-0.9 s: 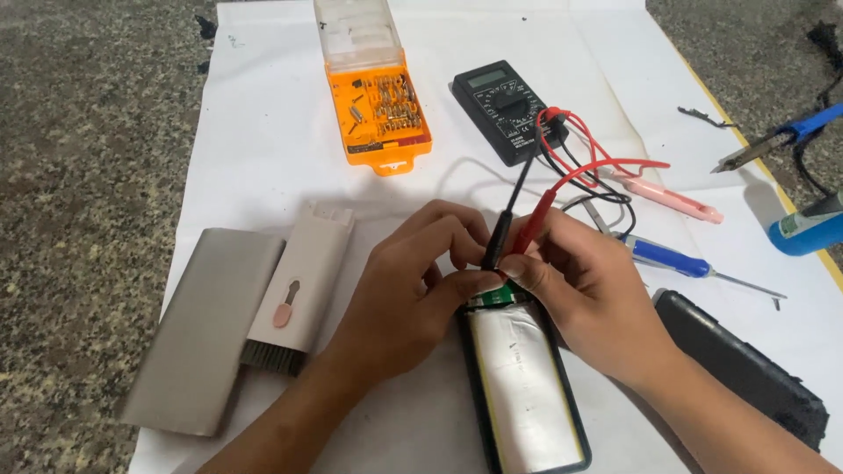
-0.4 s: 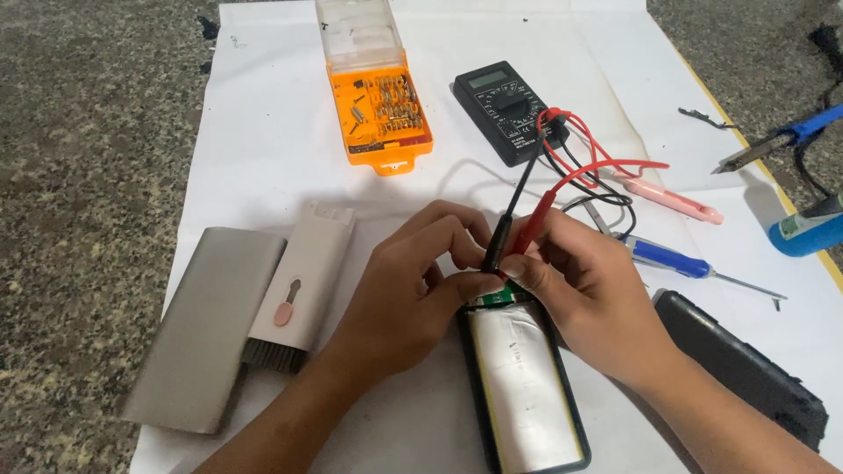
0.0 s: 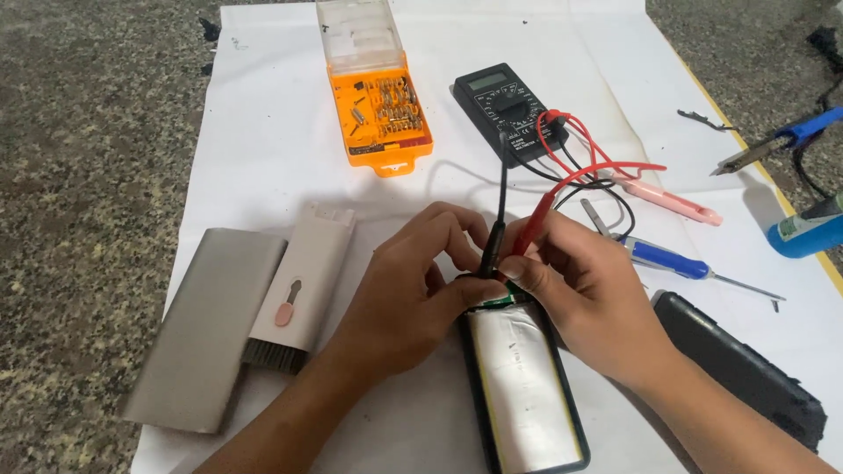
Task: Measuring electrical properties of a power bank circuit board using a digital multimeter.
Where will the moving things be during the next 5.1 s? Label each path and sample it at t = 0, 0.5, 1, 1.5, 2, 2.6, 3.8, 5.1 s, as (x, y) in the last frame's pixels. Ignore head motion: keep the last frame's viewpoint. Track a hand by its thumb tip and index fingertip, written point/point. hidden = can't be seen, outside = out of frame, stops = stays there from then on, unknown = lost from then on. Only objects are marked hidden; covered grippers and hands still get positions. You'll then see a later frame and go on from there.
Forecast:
black multimeter probe: (493, 248) (493, 246) (496, 258) (493, 250) (496, 238) (493, 227) (480, 223) (480, 252)
left hand: (495, 289)/(461, 277) (492, 289)/(468, 279) (495, 299)/(463, 281) (491, 295)/(461, 279) (490, 285)/(462, 277) (484, 277)/(466, 276) (477, 271)/(470, 273) (494, 292)/(452, 283)

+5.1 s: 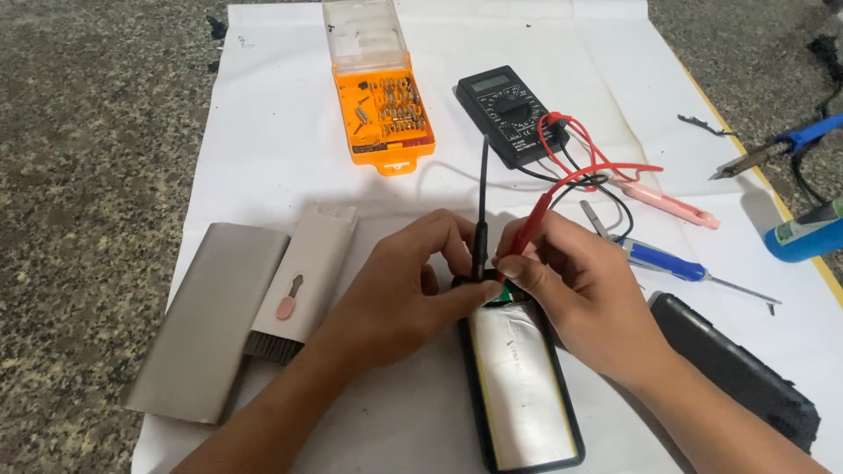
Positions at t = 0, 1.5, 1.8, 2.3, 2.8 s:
black multimeter probe: (479, 250) (499, 242) (508, 245) (498, 256) (466, 238)
red multimeter probe: (529, 228) (533, 239) (530, 246) (523, 257) (542, 226)
left hand: (492, 290)/(452, 280) (497, 287)/(472, 279) (496, 295)/(467, 286) (514, 291)/(505, 240) (484, 256)/(479, 253)
right hand: (510, 254)/(507, 264) (502, 267)/(515, 273) (497, 274)/(498, 273) (497, 274)/(503, 286) (509, 254)/(508, 259)

